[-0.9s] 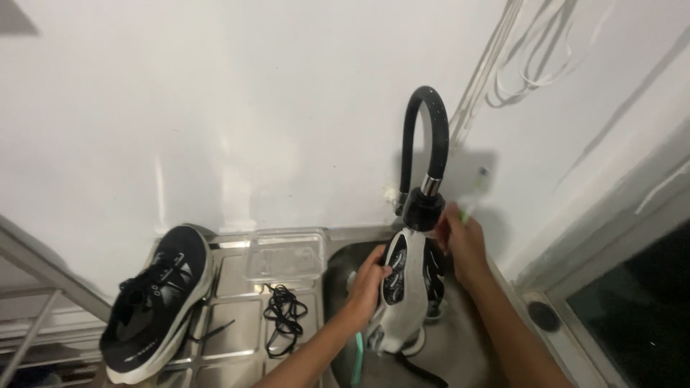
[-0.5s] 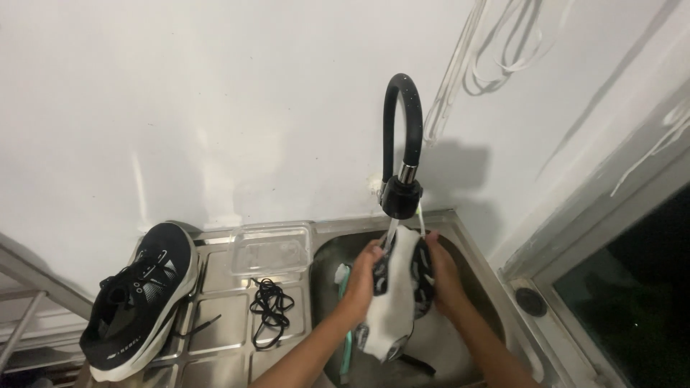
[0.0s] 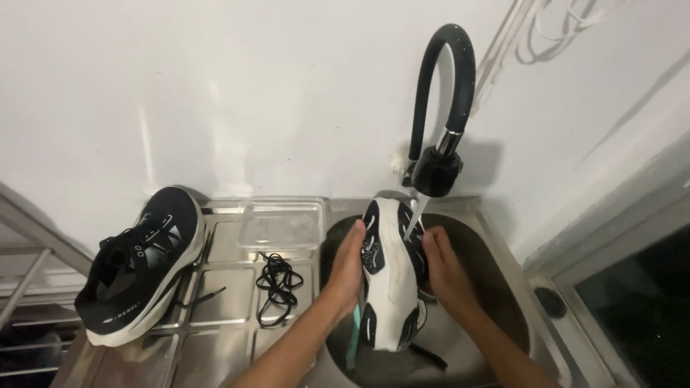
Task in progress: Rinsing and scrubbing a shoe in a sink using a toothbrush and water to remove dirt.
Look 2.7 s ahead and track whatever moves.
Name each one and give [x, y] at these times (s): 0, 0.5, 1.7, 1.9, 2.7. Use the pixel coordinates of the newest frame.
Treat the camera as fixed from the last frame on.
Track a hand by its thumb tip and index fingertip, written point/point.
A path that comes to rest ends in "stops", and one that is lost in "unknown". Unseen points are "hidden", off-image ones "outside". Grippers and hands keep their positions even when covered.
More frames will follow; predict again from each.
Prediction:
black and white sneaker: [392, 274] [378, 277] [378, 286] [380, 268] [394, 308]
white and green toothbrush: [422, 228] [414, 237] [426, 256] [428, 259] [442, 252]
left hand: [360, 218]/[366, 213] [355, 227]/[353, 222] [334, 252]/[341, 234] [321, 244]/[324, 225] [377, 259]/[403, 303]
right hand: [430, 234]/[418, 243] [420, 242]/[421, 257] [436, 192]/[431, 202] [423, 265]/[426, 261] [435, 256]/[420, 252]

